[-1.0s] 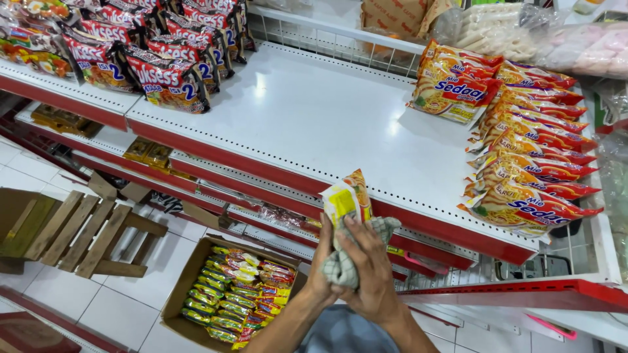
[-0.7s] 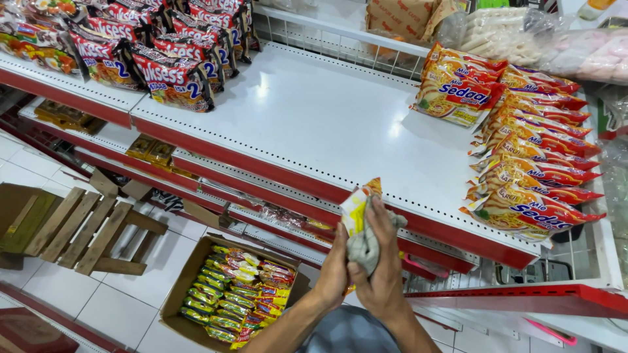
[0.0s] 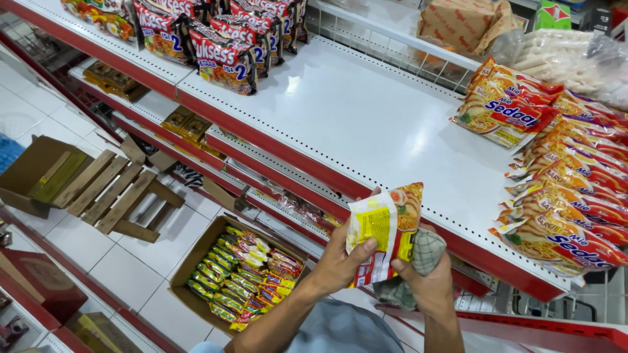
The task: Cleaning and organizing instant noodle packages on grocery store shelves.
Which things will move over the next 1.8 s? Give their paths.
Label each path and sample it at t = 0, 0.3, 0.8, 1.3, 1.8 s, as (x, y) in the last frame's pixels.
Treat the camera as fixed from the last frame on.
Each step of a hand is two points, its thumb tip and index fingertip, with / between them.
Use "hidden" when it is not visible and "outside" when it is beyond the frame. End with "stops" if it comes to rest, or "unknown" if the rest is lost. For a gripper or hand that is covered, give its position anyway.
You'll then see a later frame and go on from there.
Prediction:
orange and yellow instant noodle packet: (385, 233) (376, 216) (370, 253) (371, 252) (366, 248)
gray-green checked cloth: (420, 259) (406, 253) (391, 242) (393, 230) (387, 237)
left hand: (377, 240)/(379, 198) (387, 250)/(348, 194) (358, 236)/(381, 219) (355, 230)/(387, 221) (356, 229)/(381, 223)
right hand: (394, 257)/(405, 228) (386, 247)/(417, 224) (378, 261)/(402, 206) (390, 241)/(398, 198) (381, 245)/(392, 203)

